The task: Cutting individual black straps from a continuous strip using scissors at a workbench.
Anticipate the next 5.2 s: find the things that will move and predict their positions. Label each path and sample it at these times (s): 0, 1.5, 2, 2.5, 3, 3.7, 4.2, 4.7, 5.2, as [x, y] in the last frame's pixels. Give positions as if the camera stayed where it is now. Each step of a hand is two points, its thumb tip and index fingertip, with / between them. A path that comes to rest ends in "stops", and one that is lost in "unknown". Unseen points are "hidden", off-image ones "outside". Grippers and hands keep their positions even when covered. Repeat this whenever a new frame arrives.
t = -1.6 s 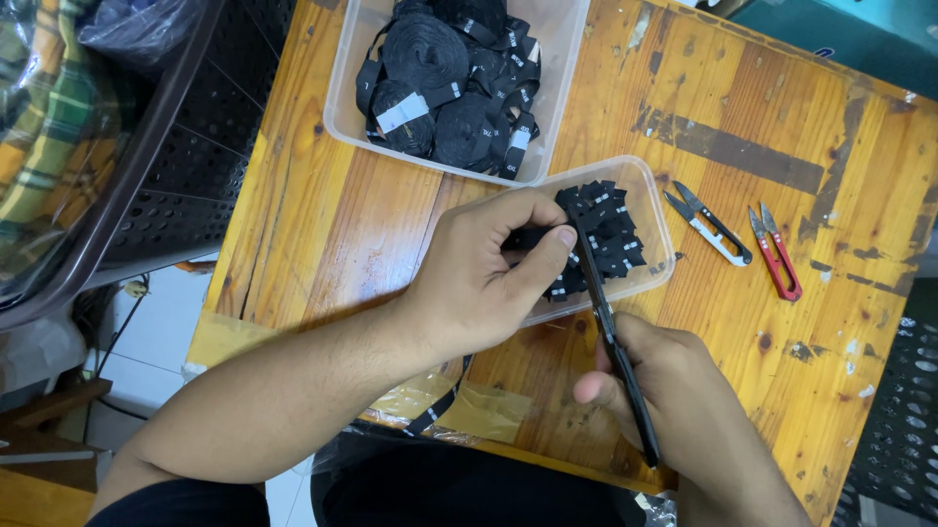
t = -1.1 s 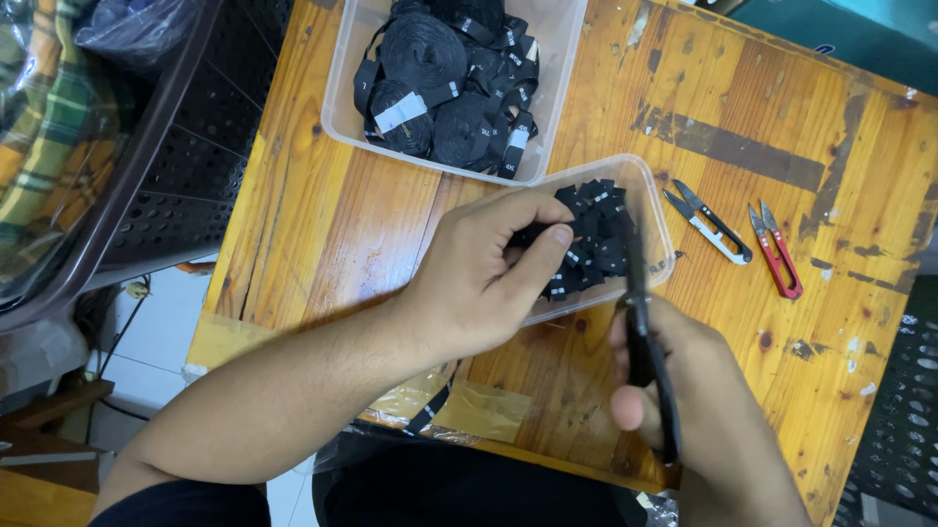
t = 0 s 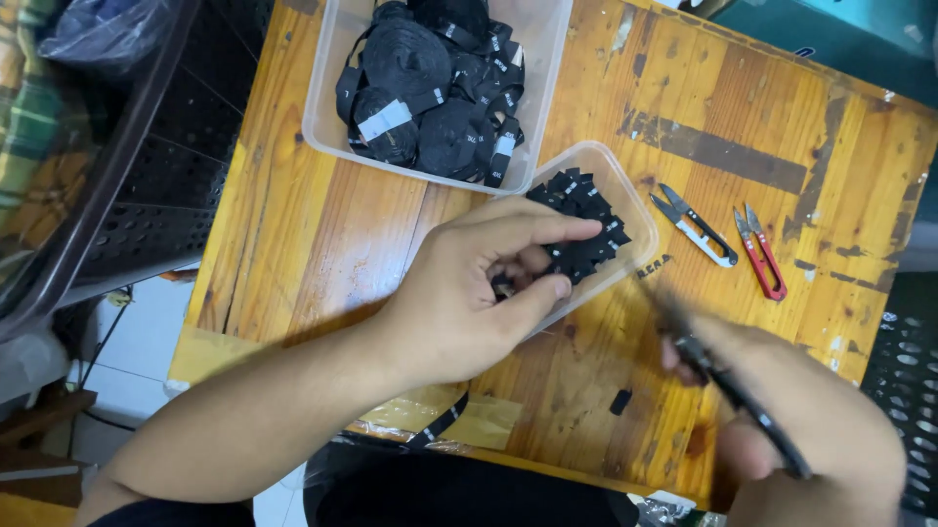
large black scissors: [703, 360] [645, 363] [642, 364] [676, 346] [661, 369] [651, 382] [647, 381] [662, 368] [663, 360]
long black label strip: [447, 417] [464, 412] [465, 411] [466, 414] [472, 412] [470, 419] [465, 419] [458, 415] [467, 394]
left hand: [561, 286]/[595, 234] [577, 320]/[597, 280] [577, 318]/[597, 279] [558, 290]/[578, 241] [565, 317]/[604, 267] [570, 346]/[610, 298] [568, 348]/[608, 300] [558, 316]/[598, 250] [563, 281]/[558, 281]
right hand: [759, 446]/[660, 355] [658, 410]/[662, 392] [635, 385]/[671, 390] [710, 446]/[668, 368] [717, 434]/[672, 395] [659, 504]/[685, 401] [662, 443]/[684, 399] [726, 460]/[668, 393] [665, 485]/[664, 379]

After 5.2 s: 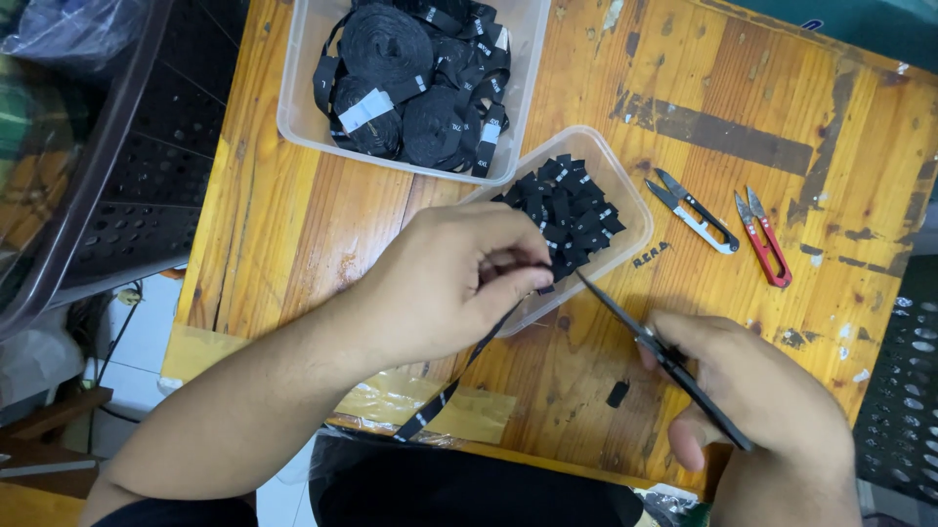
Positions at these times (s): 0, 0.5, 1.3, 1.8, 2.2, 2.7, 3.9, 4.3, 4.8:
large black scissors: [660, 353] [656, 362] [647, 374] [640, 367] [653, 352] [649, 361] [637, 372] [650, 360] [645, 348]
long black label strip: [447, 392] [458, 405] [452, 416] [444, 418] [447, 402] [453, 404] [434, 412] [435, 402] [441, 380]
left hand: [545, 275]/[541, 274] [547, 304]/[579, 265] [544, 338]/[589, 299] [540, 339]/[593, 297] [531, 277]/[559, 249] [537, 315]/[570, 281] [532, 338]/[585, 303] [520, 291]/[565, 230] [527, 247]/[547, 264]
right hand: [660, 482]/[661, 372] [657, 488]/[647, 376] [655, 496]/[665, 392] [624, 448]/[679, 388] [656, 466]/[652, 369] [659, 497]/[650, 384] [633, 451]/[661, 391] [666, 481]/[660, 380] [641, 449]/[667, 368]

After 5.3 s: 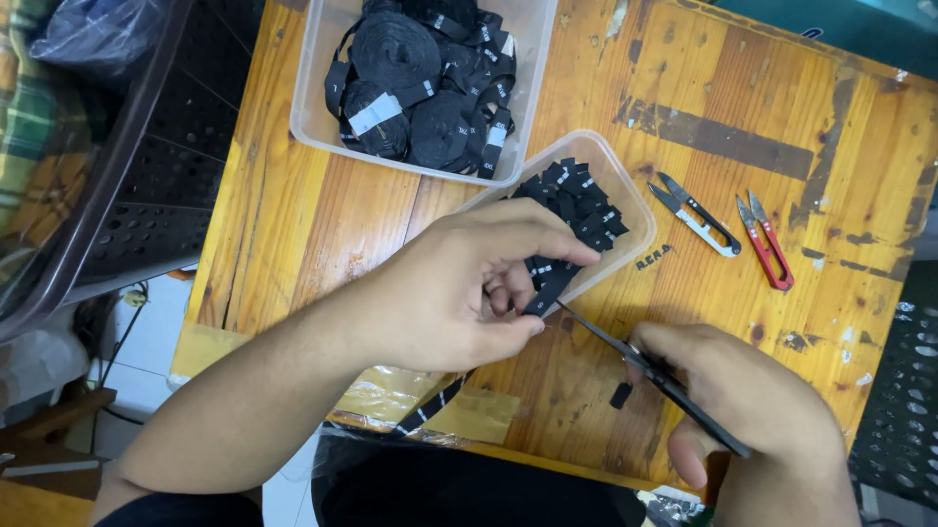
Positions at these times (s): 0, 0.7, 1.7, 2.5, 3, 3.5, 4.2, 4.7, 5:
large black scissors: [645, 366] [638, 365] [633, 365] [661, 342] [656, 355] [648, 368] [643, 368] stops
left hand: [536, 324]/[593, 268] [535, 329]/[597, 282] [533, 329]/[600, 282] [528, 288]/[539, 293] [550, 263]/[552, 263] [549, 330]/[591, 272] [547, 338]/[590, 286] stops
right hand: [703, 445]/[653, 387] [626, 460]/[663, 382] [618, 412]/[673, 382] [686, 443]/[654, 356] [643, 470]/[649, 362] [660, 489]/[642, 381] [666, 461]/[659, 382] [621, 445]/[653, 384] [621, 438]/[670, 383]

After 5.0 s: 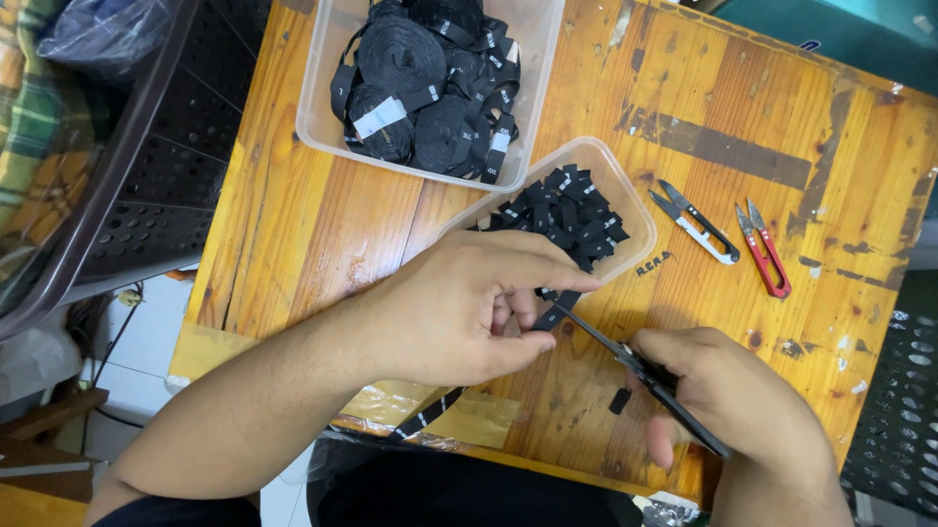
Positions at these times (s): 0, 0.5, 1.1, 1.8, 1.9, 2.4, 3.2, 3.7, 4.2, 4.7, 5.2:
large black scissors: [639, 369] [650, 358] [654, 352] [652, 354] [649, 359] [647, 372] [639, 366] [654, 352] [650, 342] stops
long black label strip: [434, 410] [433, 398] [434, 396] [429, 404] [430, 404] [431, 410] [430, 411] [430, 410] [437, 392] [441, 394] [459, 391]
left hand: [549, 342]/[598, 291] [538, 314]/[585, 239] [538, 294]/[536, 296] [540, 316]/[588, 271] [542, 318]/[592, 269] [548, 335]/[584, 288] [548, 341]/[587, 292] [547, 328]/[592, 267] [536, 295]/[571, 238] [544, 306]/[571, 244] [571, 274]/[577, 225]
right hand: [622, 443]/[670, 389] [666, 382]/[661, 385] [651, 460]/[645, 368] [682, 448]/[651, 372] [696, 454]/[651, 379] [661, 486]/[642, 385] [628, 431]/[659, 393] [660, 412]/[654, 378] [653, 376]/[648, 362] [655, 401]/[651, 361] [652, 397]/[650, 360]

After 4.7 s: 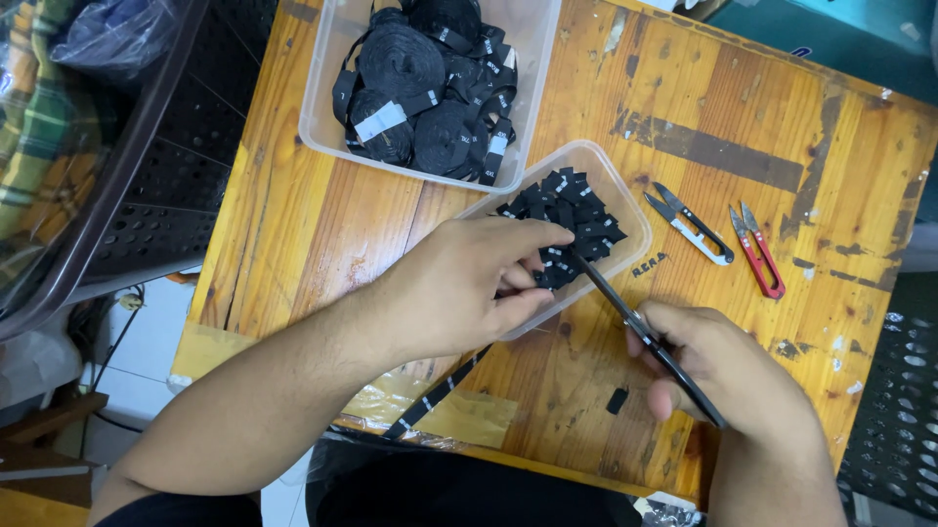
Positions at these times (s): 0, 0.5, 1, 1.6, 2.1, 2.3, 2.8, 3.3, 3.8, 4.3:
large black scissors: [648, 337] [651, 339] [693, 303] [787, 279] [911, 293] [913, 281] [789, 338] [780, 317] [715, 315] [626, 360]
long black label strip: [440, 389] [456, 383] [475, 409] [608, 334] [651, 251] [626, 266] [462, 219] [577, 323] [522, 257] [517, 258]
left hand: [541, 303]/[566, 242] [565, 269]/[570, 221] [593, 337]/[618, 266] [589, 373]/[633, 290] [537, 233]/[542, 196] [528, 214]/[520, 183] [616, 370]/[644, 312] [600, 336]/[587, 339] [561, 263]/[565, 267] [563, 260]/[565, 265]
right hand: [649, 396]/[647, 359] [647, 393]/[646, 358] [599, 341]/[624, 329] [665, 293]/[699, 296] [833, 255]/[858, 276] [806, 262]/[832, 274] [647, 355]/[684, 354] [646, 322]/[681, 324] [751, 417]/[643, 338] [655, 423]/[603, 386]

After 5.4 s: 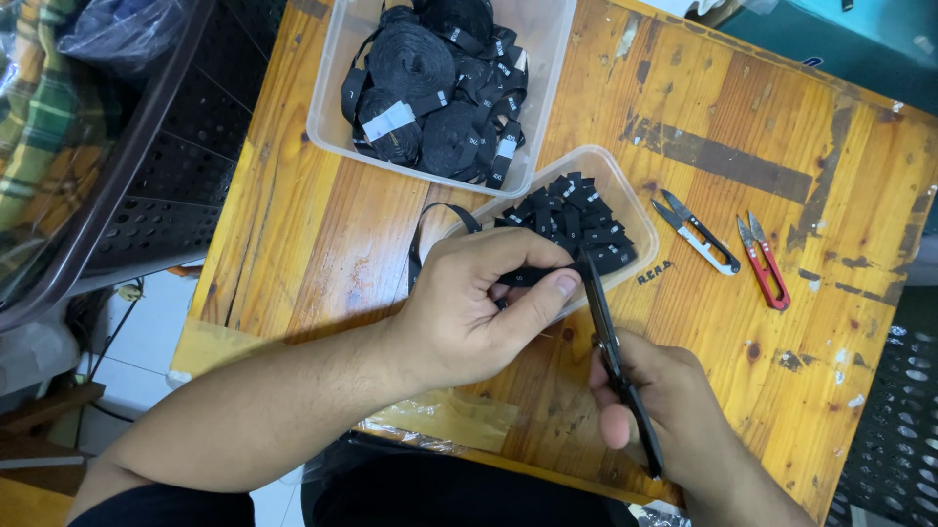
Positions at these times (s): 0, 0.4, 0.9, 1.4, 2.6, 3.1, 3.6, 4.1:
large black scissors: [614, 363] [616, 356] [641, 343] [740, 318] [615, 362] [607, 364] [603, 356] [604, 353]
long black label strip: [520, 277] [521, 272] [511, 262] [572, 328] [507, 266] [517, 287] stops
left hand: [570, 277]/[567, 289] [567, 273]/[565, 285] [524, 266]/[569, 246] [580, 337]/[610, 306] [548, 256]/[556, 271] [561, 281]/[549, 304] [563, 285]/[556, 304] [559, 282]/[547, 305]
right hand: [614, 423]/[601, 388] [611, 419]/[607, 385] [648, 408]/[613, 362] [628, 332]/[660, 331] [631, 427]/[591, 377] [621, 431]/[594, 388] [615, 430]/[594, 386] [598, 423]/[599, 388]

